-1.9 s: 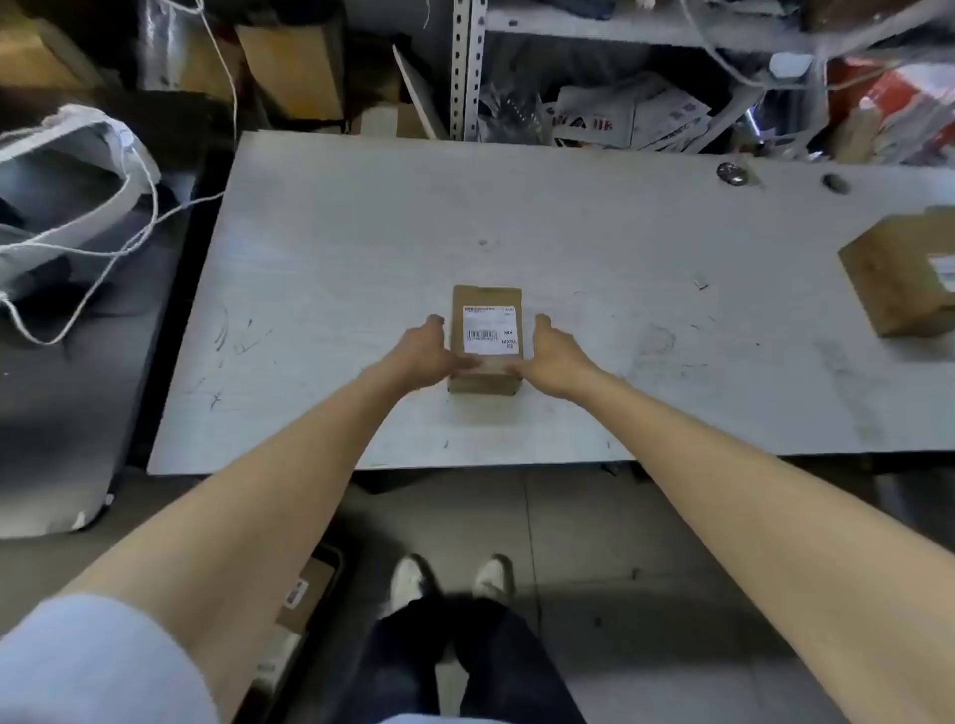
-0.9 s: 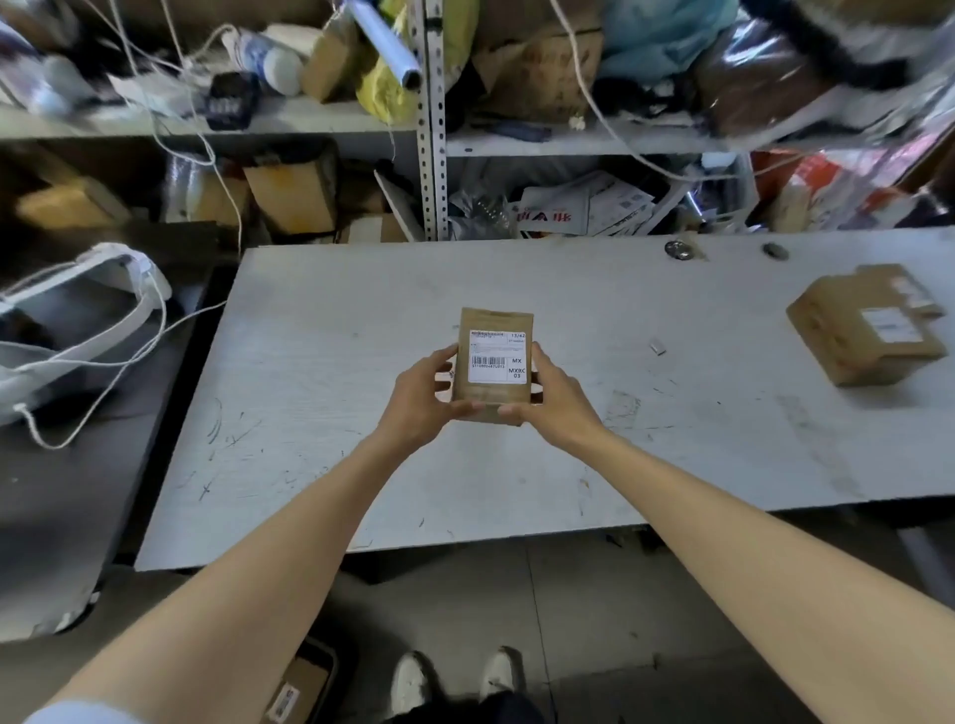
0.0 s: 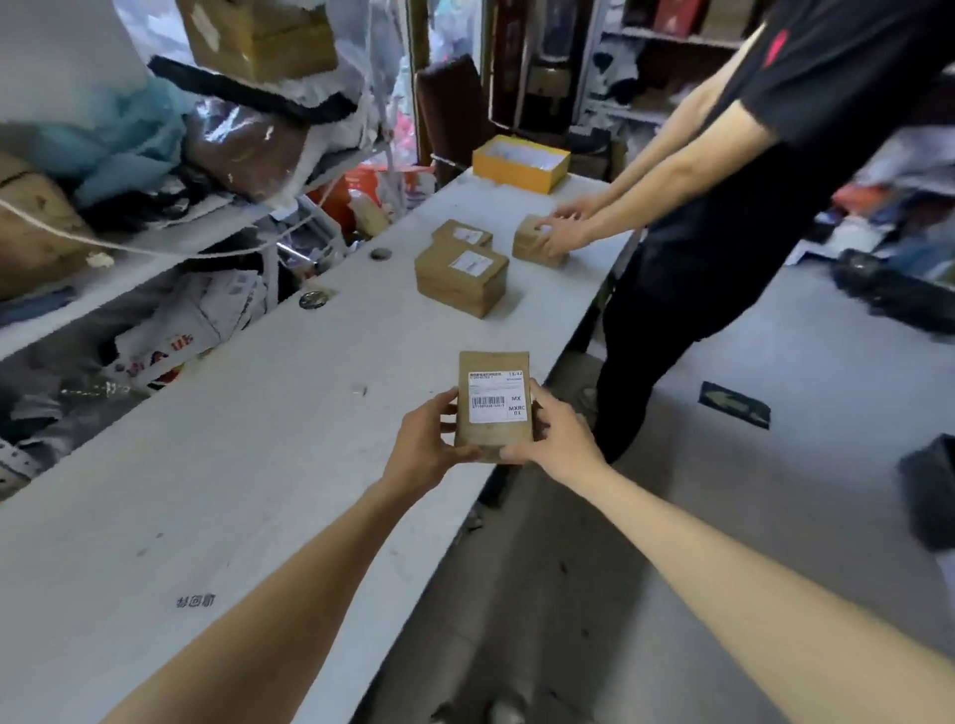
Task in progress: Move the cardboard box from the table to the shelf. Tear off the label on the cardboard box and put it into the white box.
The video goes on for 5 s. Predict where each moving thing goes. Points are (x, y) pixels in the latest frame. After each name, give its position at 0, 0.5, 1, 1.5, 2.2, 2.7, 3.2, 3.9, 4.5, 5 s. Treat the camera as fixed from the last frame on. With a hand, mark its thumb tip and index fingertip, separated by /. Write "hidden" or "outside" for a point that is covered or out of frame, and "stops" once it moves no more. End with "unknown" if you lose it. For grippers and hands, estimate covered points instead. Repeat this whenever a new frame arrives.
small brown cardboard box: (494, 405) (886, 535) outside outside hidden hidden hidden outside outside outside
white barcode label: (497, 397) (896, 529) outside outside hidden hidden hidden outside outside outside
left hand: (491, 451)/(464, 387) (849, 588)/(852, 508) outside outside unknown
right hand: (499, 455)/(518, 375) (852, 597)/(923, 526) outside outside unknown

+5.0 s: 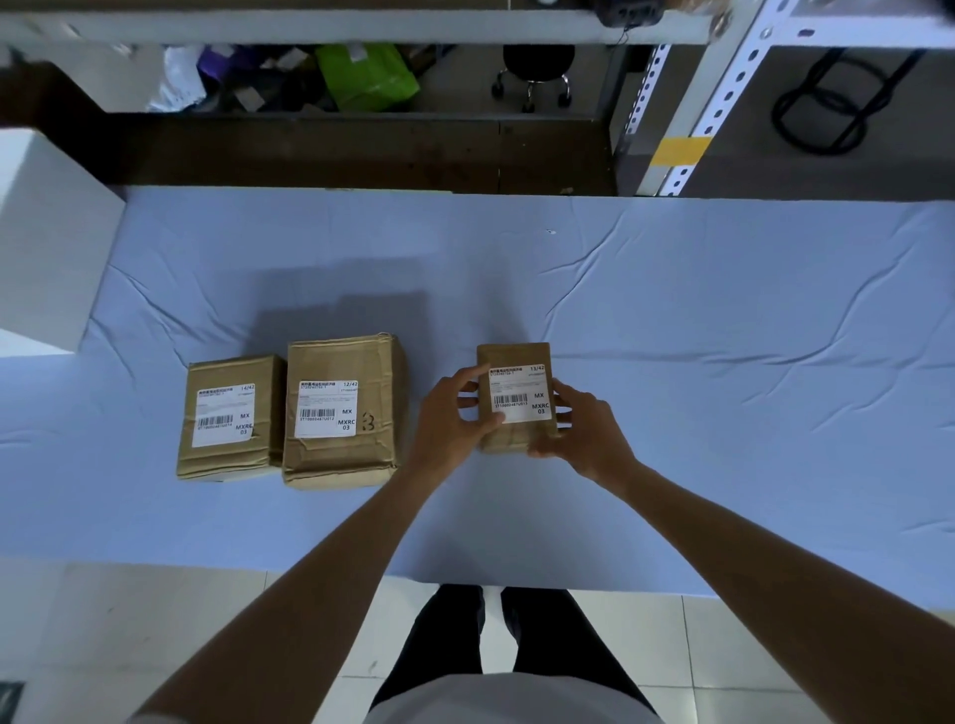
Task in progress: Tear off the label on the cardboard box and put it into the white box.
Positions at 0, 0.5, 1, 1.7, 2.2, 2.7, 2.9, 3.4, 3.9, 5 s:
left hand: (506, 411)/(486, 370) (502, 416)/(487, 373) (495, 396)/(485, 374) (491, 402)/(494, 390) (490, 396)/(487, 370) (493, 372)/(486, 367) (491, 371)/(488, 368) (492, 365)/(493, 373) (485, 360)/(487, 367) (493, 385)/(484, 374)
right hand: (528, 460)/(531, 389) (531, 458)/(550, 365) stops

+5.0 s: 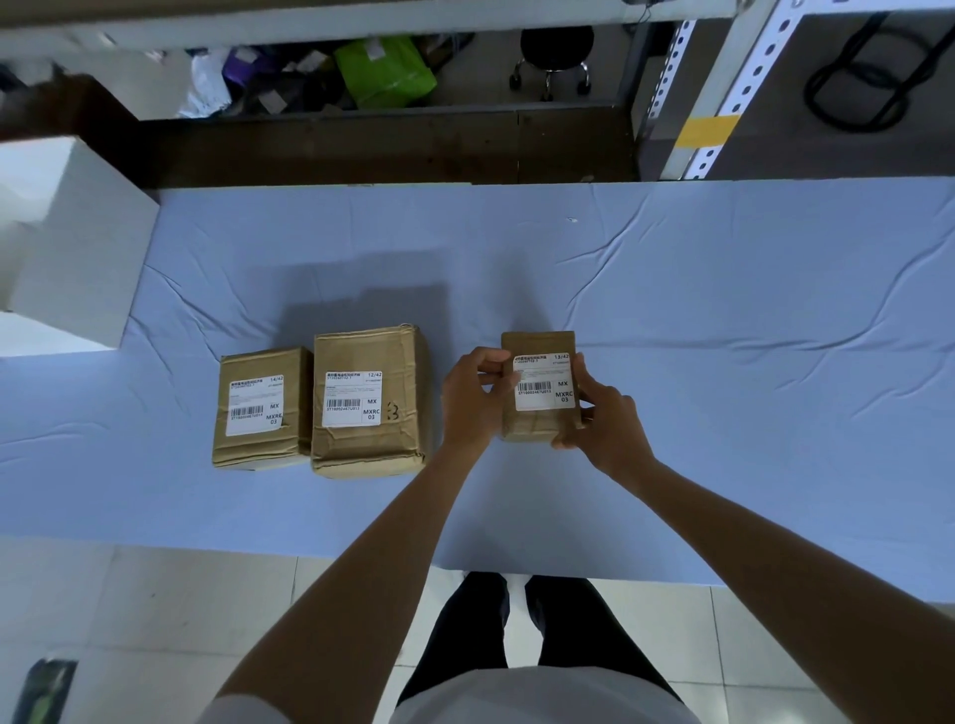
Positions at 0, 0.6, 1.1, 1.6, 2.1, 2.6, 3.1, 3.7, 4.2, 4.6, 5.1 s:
left hand: (515, 373)/(506, 362) (525, 357)/(516, 358) (517, 355)/(518, 361) (520, 365)/(520, 367) (520, 368)/(521, 372) (525, 373)/(517, 369) (522, 367)/(518, 369) (523, 365)/(520, 366) (529, 368)/(523, 371) stops

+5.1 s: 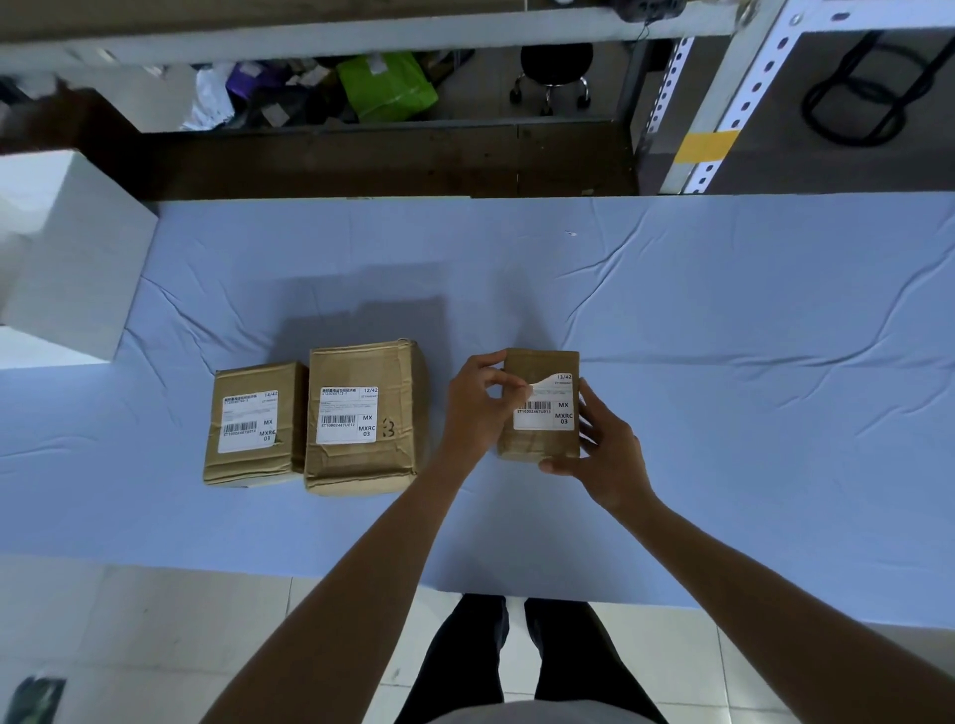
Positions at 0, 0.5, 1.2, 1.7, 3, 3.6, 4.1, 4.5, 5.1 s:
left hand: (530, 387)/(524, 388) (533, 387)/(526, 392) (534, 388)/(525, 388) (535, 392)/(524, 382) (535, 393)/(526, 384) (537, 395)/(526, 370) (537, 395)/(511, 359) (537, 392)/(515, 359) (536, 394)/(519, 363)

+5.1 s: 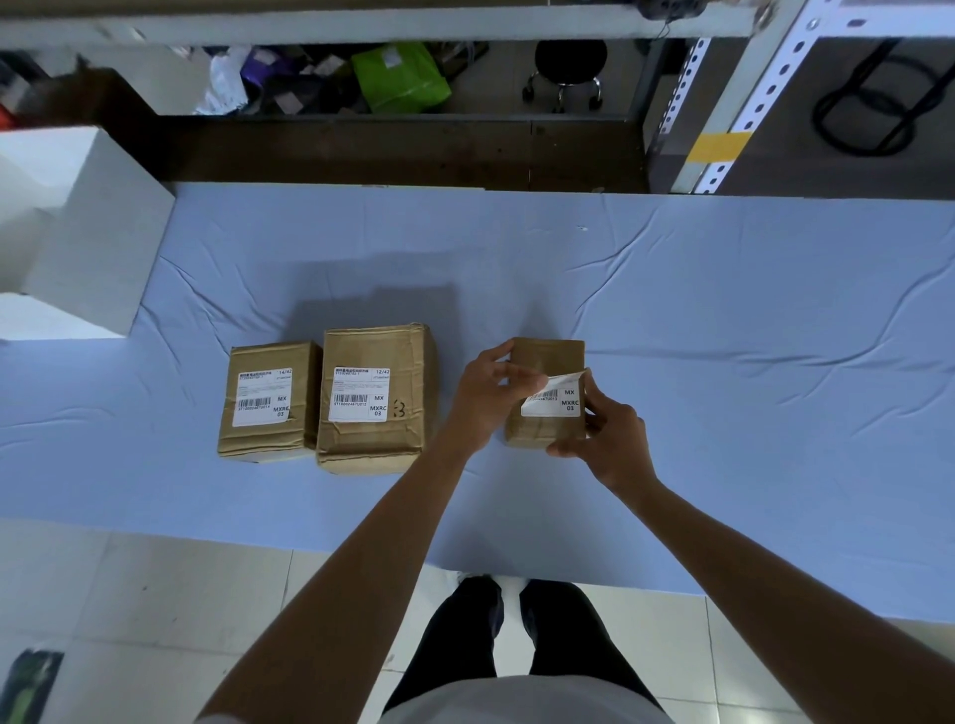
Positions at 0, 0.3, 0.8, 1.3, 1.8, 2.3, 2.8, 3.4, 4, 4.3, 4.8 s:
white barcode label: (554, 394) (553, 394) (554, 395) (554, 395) (555, 393) (555, 393) (555, 394) (556, 393) (557, 392) (558, 392) (558, 373)
left hand: (546, 379)/(530, 349) (545, 380)/(528, 358) (551, 382)/(549, 355) (546, 381)/(543, 358) (545, 380)/(541, 357) (545, 379)/(541, 359) (546, 381)/(538, 358) (548, 377)/(546, 355) (549, 375)/(544, 355) (547, 375)/(543, 359) (536, 358)/(542, 357)

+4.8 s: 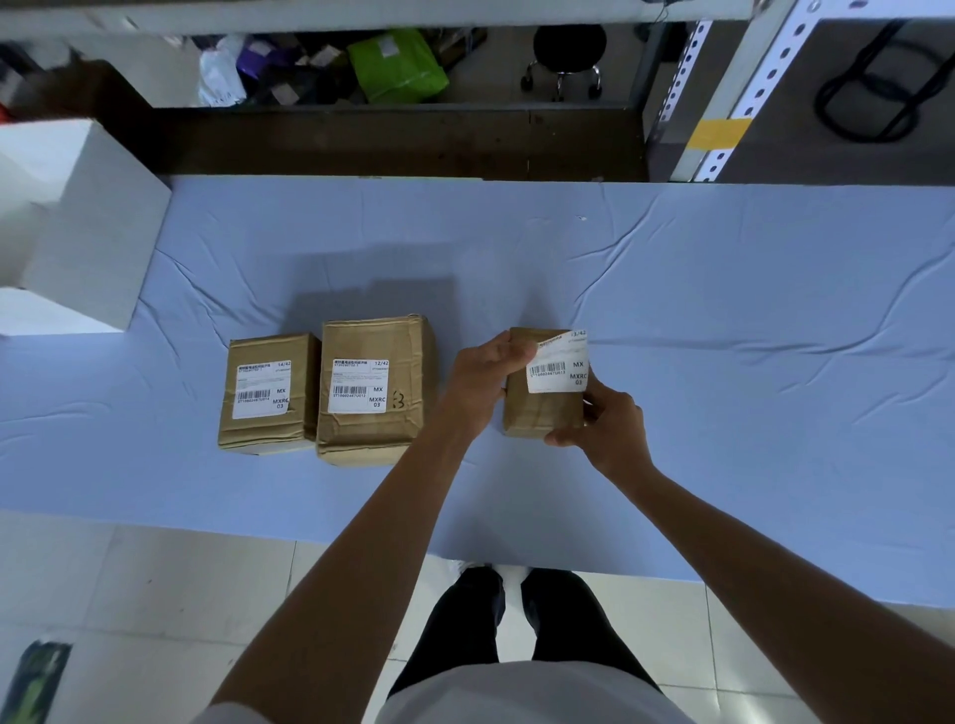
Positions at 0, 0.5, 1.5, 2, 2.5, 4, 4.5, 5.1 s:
small brown cardboard box: (543, 382) (543, 384) (537, 397) (532, 391) (517, 402) (508, 419) (535, 401) (539, 404)
white barcode label: (557, 363) (551, 358) (527, 354) (496, 322) (490, 314) (485, 302) (499, 304) (515, 313)
left hand: (535, 348)/(541, 347) (533, 338)/(536, 344) (508, 333)/(502, 330) (470, 311)/(470, 312) (466, 299)/(465, 302) (456, 281)/(456, 284) (470, 284)/(473, 283) (487, 290)/(489, 296)
right hand: (547, 445)/(563, 376) (545, 438)/(577, 355) (539, 393)/(589, 330) (519, 409)/(563, 340) (495, 405)/(551, 359) (495, 436)/(530, 378) (545, 390)/(553, 364) (524, 327)/(557, 253)

